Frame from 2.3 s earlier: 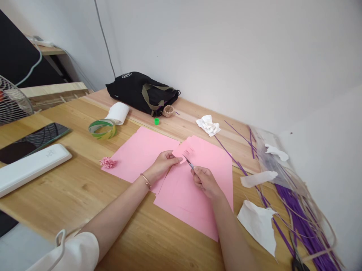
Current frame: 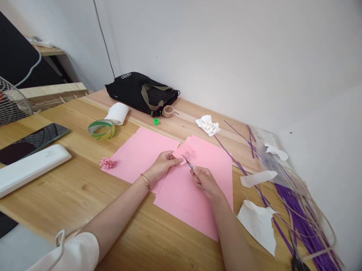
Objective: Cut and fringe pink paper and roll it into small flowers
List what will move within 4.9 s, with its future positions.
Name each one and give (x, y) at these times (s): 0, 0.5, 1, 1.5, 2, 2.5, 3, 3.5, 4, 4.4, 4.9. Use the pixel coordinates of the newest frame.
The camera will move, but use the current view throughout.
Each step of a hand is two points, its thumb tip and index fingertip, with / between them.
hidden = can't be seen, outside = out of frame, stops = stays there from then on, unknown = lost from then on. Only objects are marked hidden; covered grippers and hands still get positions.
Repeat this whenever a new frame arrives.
left hand: (185, 160)/(182, 158) (184, 162)/(182, 157) (176, 153)/(174, 154) (176, 153)/(173, 154) (176, 152)/(173, 153) (177, 153)/(174, 155) (178, 153)/(175, 155) (177, 153)/(174, 155) (175, 150)/(172, 152) (177, 151)/(174, 154) (178, 152)/(175, 155)

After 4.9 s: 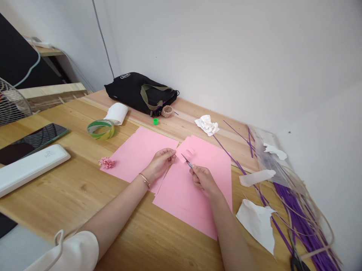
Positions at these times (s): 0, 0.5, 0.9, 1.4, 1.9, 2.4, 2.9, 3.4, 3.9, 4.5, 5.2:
small fringed pink paper piece: (184, 153) (181, 148) (183, 150) (184, 152) (181, 146) (182, 147) (184, 151) (184, 150) (182, 147) stops

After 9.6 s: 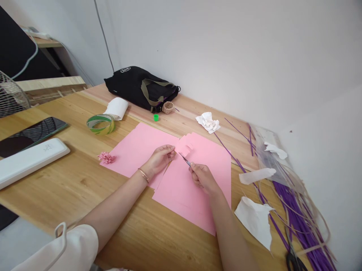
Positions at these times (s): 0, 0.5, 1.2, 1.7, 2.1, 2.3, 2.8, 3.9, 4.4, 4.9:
small fringed pink paper piece: (184, 148) (184, 148) (181, 144) (180, 143) (183, 145) (184, 147) (184, 148) (184, 147) (178, 139) (193, 167)
small blue-handled thread snips: (188, 163) (188, 163) (188, 163) (191, 163) (190, 162) (189, 162) (189, 162) (189, 162) (195, 158) (201, 164)
left hand: (176, 148)/(173, 151) (176, 148)/(173, 151) (174, 146)/(170, 149) (173, 144)/(169, 148) (175, 147)/(172, 150) (176, 148)/(173, 151) (177, 149)/(174, 151) (177, 149)/(174, 151) (172, 144)/(170, 145) (186, 168)/(183, 166)

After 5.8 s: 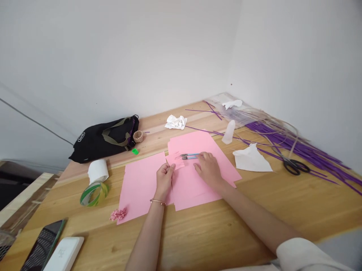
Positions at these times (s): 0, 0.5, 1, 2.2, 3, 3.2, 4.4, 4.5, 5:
small fringed pink paper piece: (176, 163) (168, 159) (172, 158) stops
left hand: (176, 164)/(171, 172) (166, 161)/(163, 171) (172, 161)/(170, 169) (177, 166)/(177, 168) stops
right hand: (196, 163)/(194, 159) (191, 152)/(193, 152) (180, 162)/(183, 167) (181, 163)/(183, 165) (180, 166)/(182, 164) (180, 166)/(180, 165) (179, 166)/(182, 166) (180, 167)/(181, 165) (181, 165)/(184, 166)

